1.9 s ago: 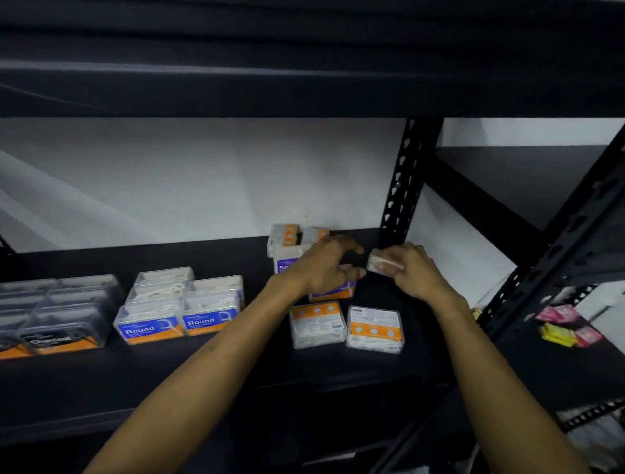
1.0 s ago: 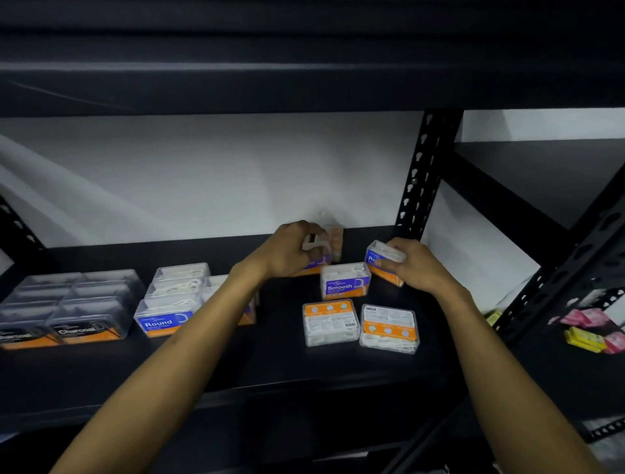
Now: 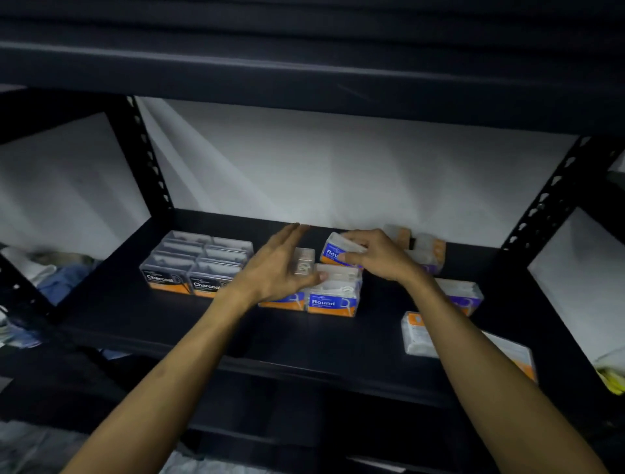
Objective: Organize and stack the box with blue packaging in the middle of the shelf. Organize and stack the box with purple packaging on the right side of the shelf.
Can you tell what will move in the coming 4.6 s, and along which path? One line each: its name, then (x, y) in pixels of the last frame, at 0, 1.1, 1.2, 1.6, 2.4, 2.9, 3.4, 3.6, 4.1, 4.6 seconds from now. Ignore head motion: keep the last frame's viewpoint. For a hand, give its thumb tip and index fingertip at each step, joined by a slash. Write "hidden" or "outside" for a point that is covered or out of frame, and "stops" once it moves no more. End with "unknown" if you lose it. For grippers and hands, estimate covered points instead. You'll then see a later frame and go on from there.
purple Smooth floss pick box: (423, 261) (423, 261) (423, 261) (423, 261) (423, 261) (430, 266) (442, 269) (454, 270) (477, 259) (464, 263)
purple Smooth floss pick box: (459, 295) (459, 295) (459, 295) (459, 295) (459, 295) (459, 295) (479, 283) (503, 283) (518, 266) (516, 263)
purple Smooth floss pick box: (420, 334) (420, 334) (420, 334) (420, 334) (420, 334) (437, 328) (460, 312) (484, 309) (498, 287) (494, 286)
purple Smooth floss pick box: (513, 357) (513, 357) (513, 357) (513, 357) (513, 357) (522, 352) (548, 342) (573, 349) (573, 330) (565, 323)
left hand: (325, 275)/(308, 223) (297, 258)/(293, 237) (295, 257)/(291, 239) (290, 257)/(289, 243) (329, 255)/(327, 231) (432, 291)/(436, 255) (439, 278)/(442, 255) (448, 275)/(453, 253) (477, 264)/(471, 244) (420, 251)/(405, 244)
right hand: (341, 257)/(337, 240) (327, 309)/(338, 250) (322, 309)/(338, 249) (318, 301)/(339, 250) (355, 280)/(379, 239) (434, 333)/(448, 288) (468, 322)/(467, 285) (494, 320)/(492, 288) (498, 296)/(515, 263) (492, 288)/(511, 258)

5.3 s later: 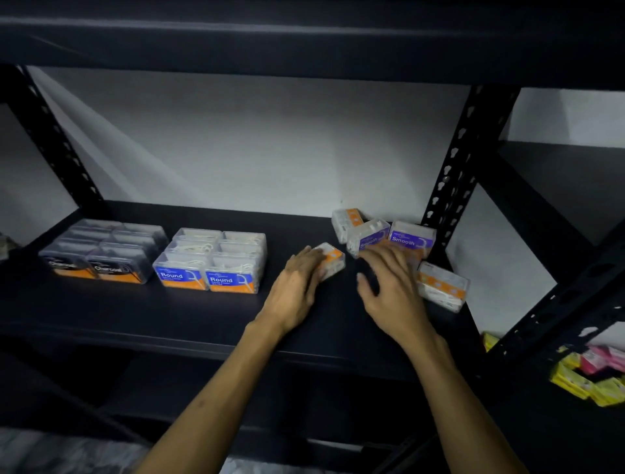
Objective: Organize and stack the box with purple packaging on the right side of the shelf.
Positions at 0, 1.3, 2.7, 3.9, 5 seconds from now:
purple Smooth floss pick box: (327, 261) (298, 278) (299, 281) stops
purple Smooth floss pick box: (368, 236) (368, 236) (368, 236) (329, 247) (298, 258)
left hand: (321, 269)/(325, 255) (287, 308)/(267, 283) (293, 302)/(271, 286) (315, 267)/(309, 256) (302, 282)/(297, 269)
right hand: (362, 275)/(363, 250) (307, 291)/(308, 269) (306, 295)/(305, 267) (327, 246)/(324, 231) (312, 254)/(300, 245)

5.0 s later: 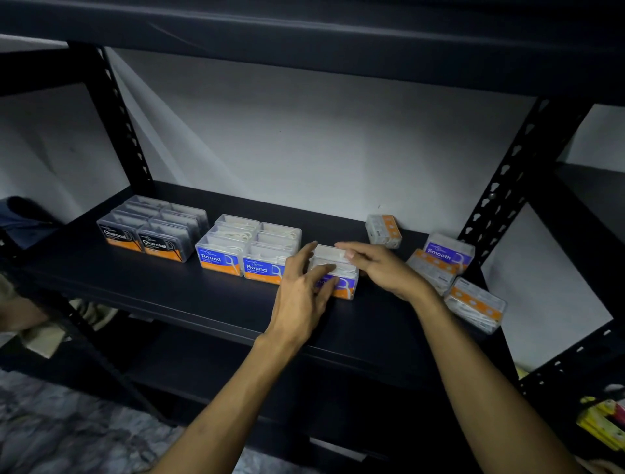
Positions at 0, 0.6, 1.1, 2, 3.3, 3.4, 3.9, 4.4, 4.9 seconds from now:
purple Smooth floss pick box: (334, 257) (336, 258) (338, 258) (348, 254) stops
purple Smooth floss pick box: (384, 231) (384, 231) (384, 231) (366, 231) (360, 247) (370, 244) (367, 253) (363, 252) (337, 244)
left hand: (335, 281)/(331, 267) (331, 283)/(328, 268) (331, 283)/(328, 265) (350, 267)/(338, 242) (343, 280)/(337, 258) stops
right hand: (347, 255)/(336, 244) (342, 290)/(342, 251) (341, 289)/(341, 251) (368, 242)/(377, 231) (370, 252)/(370, 237) (380, 254)/(380, 236) (356, 253)/(355, 227) (377, 243)/(367, 236) (351, 243)/(346, 241)

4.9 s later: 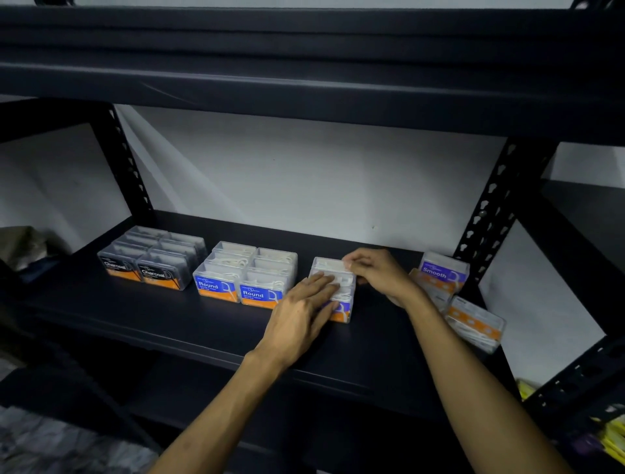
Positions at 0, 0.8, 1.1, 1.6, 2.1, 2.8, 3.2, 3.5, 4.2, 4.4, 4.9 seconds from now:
purple Smooth floss pick box: (475, 324) (475, 324) (475, 324) (458, 315) (454, 326) (436, 336) (420, 323) (395, 313) (377, 311) stops
left hand: (335, 303)/(336, 281) (334, 302)/(335, 281) (337, 301)/(338, 274) (422, 322)/(424, 300) (420, 336)/(443, 307) (419, 323)/(418, 301) (373, 300)/(380, 294) (342, 276)/(339, 257) (342, 286)/(335, 264) (343, 287)/(333, 260) (345, 284)/(336, 257)
right hand: (346, 265)/(341, 263) (341, 292)/(341, 263) (355, 280)/(369, 248) (445, 333)/(459, 305) (443, 345)/(452, 319) (443, 334)/(446, 319) (430, 319)/(429, 304) (403, 309)/(404, 295) (387, 308)/(388, 295) (387, 309)/(387, 294) (393, 304)/(396, 287)

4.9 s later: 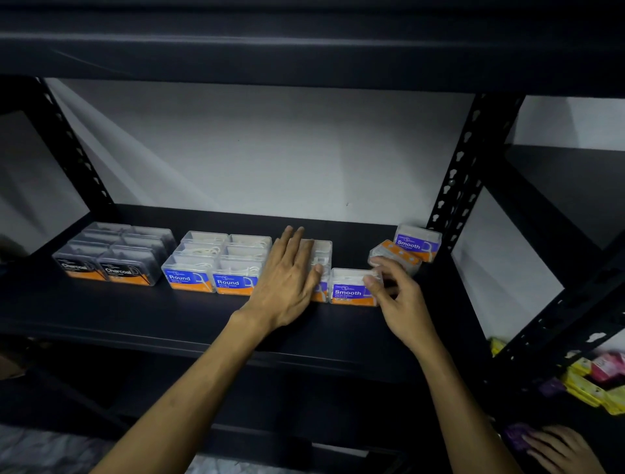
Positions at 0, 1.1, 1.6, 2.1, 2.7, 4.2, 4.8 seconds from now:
purple Smooth floss pick box: (417, 242) (417, 242) (417, 242) (417, 242) (417, 242) (405, 242) (364, 249)
purple Smooth floss pick box: (394, 257) (378, 261) (387, 256) (386, 264) (359, 265) stops
left hand: (320, 264)/(310, 237) (337, 266)/(315, 234) (338, 267)/(319, 238) (337, 267)/(315, 241) (337, 270)/(314, 245) (364, 271)/(350, 244) (347, 257)/(330, 228)
right hand: (369, 279)/(371, 262) (397, 251)/(391, 252) (391, 266)/(406, 241) (382, 269)/(377, 247) (366, 260)/(355, 255) (412, 245)/(416, 229) (380, 245)/(371, 238)

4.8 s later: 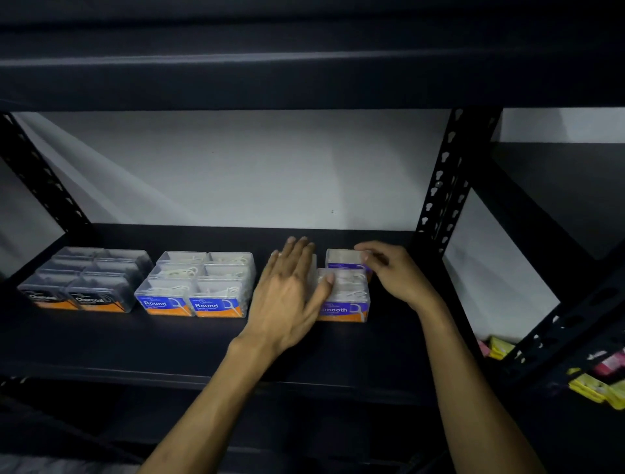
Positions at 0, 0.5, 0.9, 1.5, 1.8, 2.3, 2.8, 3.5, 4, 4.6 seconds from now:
purple Smooth floss pick box: (292, 289) (292, 289) (292, 289) (295, 278) (295, 276) (294, 276) (293, 276) (293, 277) (304, 278) (303, 277)
purple Smooth floss pick box: (349, 262) (351, 256) (341, 260) (339, 261) stops
left hand: (329, 274)/(311, 242) (317, 287)/(294, 257) (317, 286)/(294, 256) (289, 258)/(277, 242) (286, 262)/(275, 255) (282, 266)/(269, 252) (274, 267)/(284, 273) (267, 267)/(284, 274) (292, 255)/(275, 237) (308, 321)/(304, 248)
right hand: (366, 255)/(357, 247) (368, 245)/(366, 241) (357, 256)/(354, 251) (368, 247)/(358, 245) (358, 252)/(358, 243) (359, 256)/(364, 244) (360, 257)/(355, 250) (361, 256)/(353, 252) (358, 253)/(365, 238) (327, 320)/(333, 249)

